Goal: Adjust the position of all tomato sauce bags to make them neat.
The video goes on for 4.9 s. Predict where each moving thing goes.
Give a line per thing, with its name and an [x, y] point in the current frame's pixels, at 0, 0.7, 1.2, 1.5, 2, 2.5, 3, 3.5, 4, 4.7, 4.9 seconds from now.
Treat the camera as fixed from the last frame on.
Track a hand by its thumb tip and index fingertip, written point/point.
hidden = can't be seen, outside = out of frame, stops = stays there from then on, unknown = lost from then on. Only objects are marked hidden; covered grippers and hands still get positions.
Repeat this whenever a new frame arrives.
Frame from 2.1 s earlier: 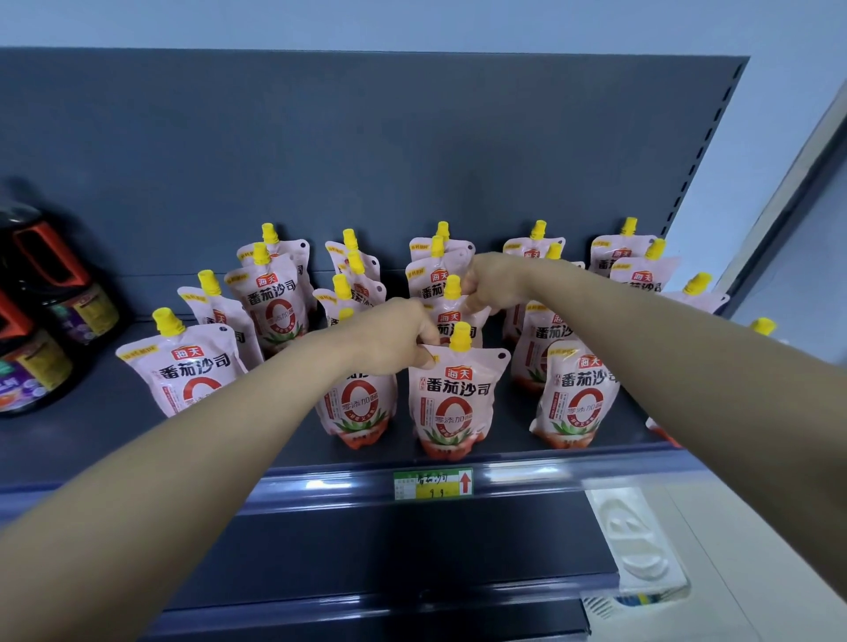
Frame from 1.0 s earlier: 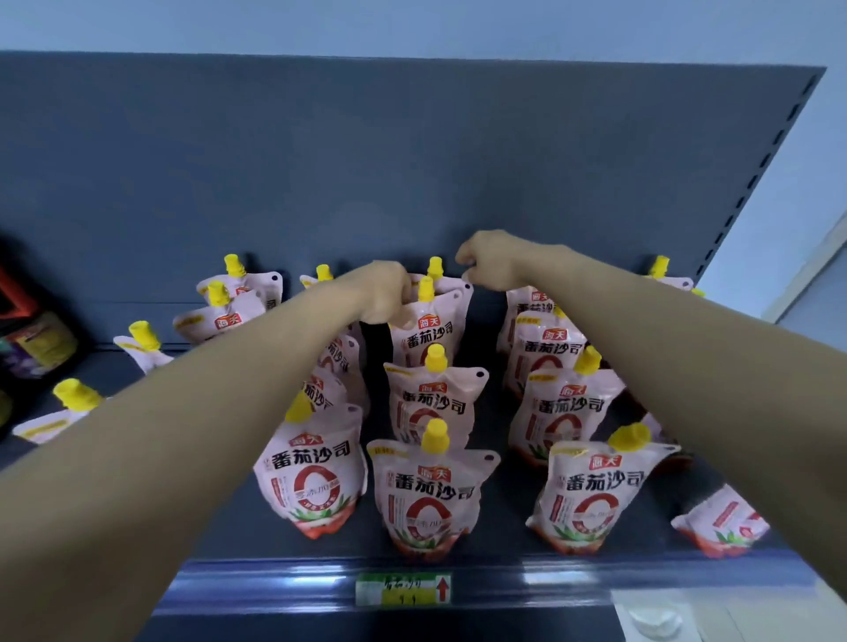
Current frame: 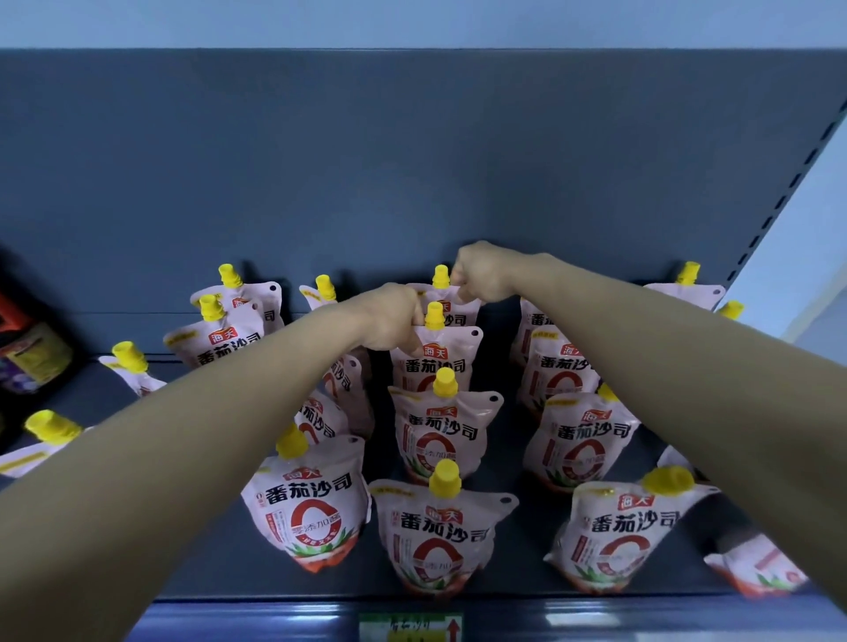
pink tomato sauce pouch: [435, 357] [415, 365] stops
pink tomato sauce pouch: [310, 503] [310, 503] [310, 503] [287, 519] [237, 535] [250, 527] [238, 534] stops
pink tomato sauce pouch: [319, 421] [319, 421] [319, 421] [319, 421] [290, 431] [249, 443] [217, 456] [281, 420] [277, 423] [283, 429] [283, 429]
pink tomato sauce pouch: [348, 384] [348, 384] [348, 384] [348, 384] [348, 384] [348, 384] [348, 384] [335, 362] [316, 356] [313, 360] [312, 363]
left hand: [421, 355]/[399, 343] [412, 327]/[419, 318] [299, 392]/[282, 398] [240, 511]/[184, 523] [204, 513]/[153, 537] [213, 504]/[229, 491] [162, 458]/[186, 452] [237, 413]/[239, 405] [240, 415]/[198, 410] [263, 341]/[262, 339] [273, 343]/[249, 343]
right hand: [458, 300]/[475, 294] [465, 265]/[462, 269] [341, 354]/[341, 355] [296, 375]/[308, 363] [318, 410]/[325, 412] [294, 414]/[296, 419] [326, 377]/[299, 376] [328, 344]/[343, 345] [298, 346]/[301, 340] [347, 312]/[354, 310] [348, 298]/[353, 297]

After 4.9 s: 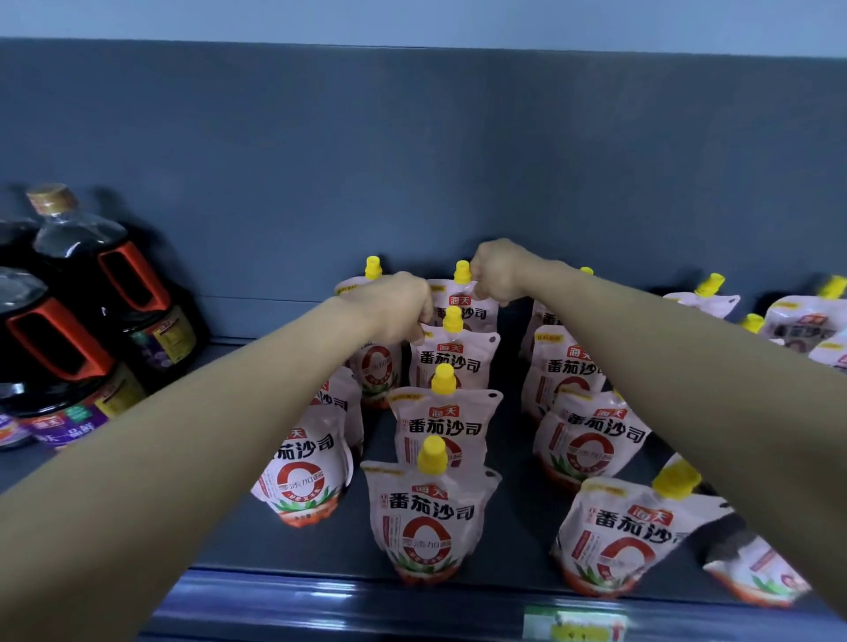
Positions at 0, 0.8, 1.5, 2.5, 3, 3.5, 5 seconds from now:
pink tomato sauce pouch: [453, 357] [451, 354] [431, 361] stops
pink tomato sauce pouch: [463, 303] [457, 303] [424, 308] stops
pink tomato sauce pouch: [303, 469] [303, 469] [303, 469] [263, 510] [256, 515] stops
pink tomato sauce pouch: [340, 397] [340, 397] [340, 397] [272, 401] [271, 407] [277, 407] [267, 410]
pink tomato sauce pouch: [375, 367] [375, 367] [375, 367] [375, 367] [375, 367] [308, 348] [289, 326]
pink tomato sauce pouch: [363, 285] [363, 285] [363, 285] [363, 285] [363, 285] hidden [373, 305]
left hand: [421, 335]/[408, 335] [423, 335]/[400, 331] [339, 315]/[305, 325] [225, 490]/[207, 480] [244, 380]/[254, 350] [263, 381]/[243, 385] [280, 315]/[284, 293]
right hand: [480, 295]/[493, 294] [478, 292]/[489, 285] [356, 314]/[365, 308] [273, 384]/[277, 363] [349, 294]/[353, 261] [345, 301]/[352, 298] [363, 278]/[364, 269]

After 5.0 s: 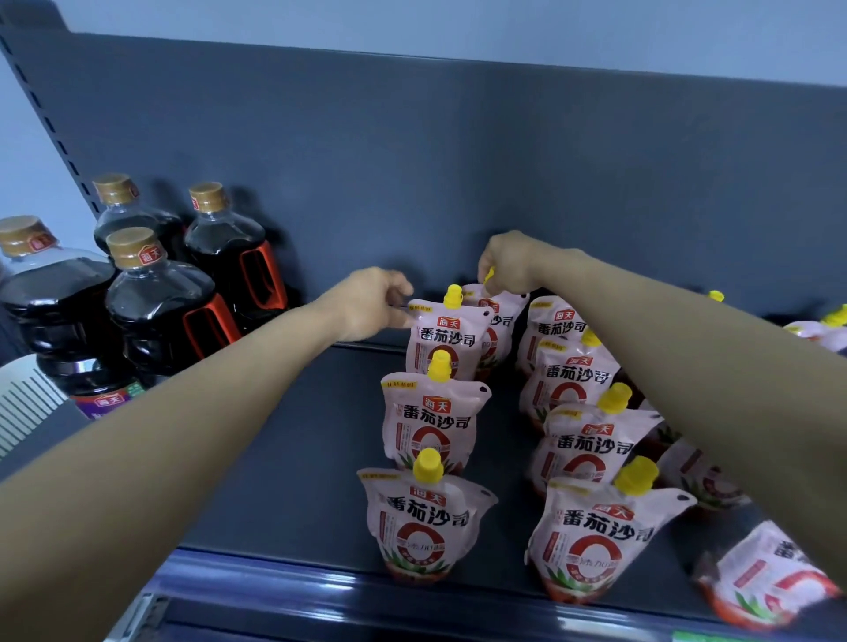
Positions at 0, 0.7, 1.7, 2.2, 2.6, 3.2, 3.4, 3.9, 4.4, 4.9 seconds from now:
pink tomato sauce pouch: [422, 523] [422, 523] [422, 523] [424, 519] [426, 515] [424, 510] stops
pink tomato sauce pouch: [495, 318] [453, 298] stops
left hand: [416, 323]/[412, 300] [423, 324]/[408, 335] [407, 304]/[408, 302] [422, 496]/[423, 491] [421, 488]/[429, 478] [432, 500]/[410, 484] [431, 502]/[413, 493] [432, 502]/[435, 482] [425, 502]/[437, 480] [419, 507]/[423, 495]
right hand: [486, 290]/[482, 281] [446, 286]/[443, 277] [474, 278]/[479, 286] [444, 396]/[459, 389] [469, 392]/[468, 375] [595, 482]/[581, 445] [631, 523]/[623, 505] [638, 500]/[639, 483] [708, 457]/[661, 462] [619, 413]/[623, 403]

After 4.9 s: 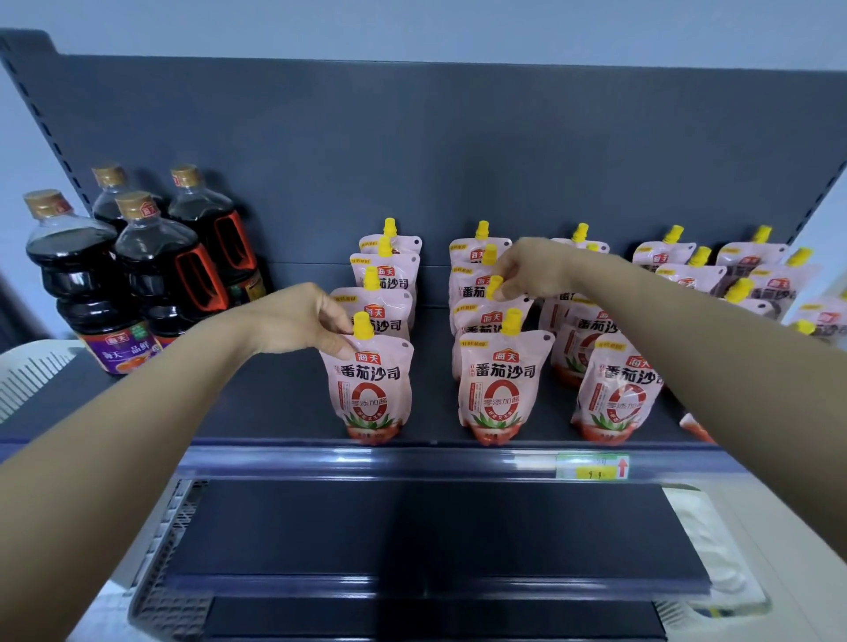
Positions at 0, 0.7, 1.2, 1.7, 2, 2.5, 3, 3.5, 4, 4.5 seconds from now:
pink tomato sauce pouch: [582, 336] [582, 336] [582, 336] [582, 336] [582, 336] [582, 336] [582, 336] [609, 322] [626, 320] [626, 320]
pink tomato sauce pouch: [484, 316] [489, 321] [490, 321] [489, 320] [494, 314] [494, 314] [494, 314] [495, 315] [549, 315] [549, 315]
left hand: [356, 357]/[359, 352] [356, 293]/[362, 293] [356, 292]/[361, 293] [360, 285]/[365, 283] [421, 246]/[429, 243] [523, 340]/[512, 334] [540, 316]/[531, 315] [489, 298]/[496, 279] [511, 276]/[504, 266] [508, 346]/[511, 330]
right hand: [497, 295]/[505, 293] [493, 286]/[503, 288] [495, 288]/[502, 286] [496, 289]/[502, 288] [537, 271]/[537, 263] [643, 355]/[629, 342] [644, 332]/[625, 324] [634, 308]/[653, 313] [641, 278]/[666, 299] [669, 357]/[691, 350]

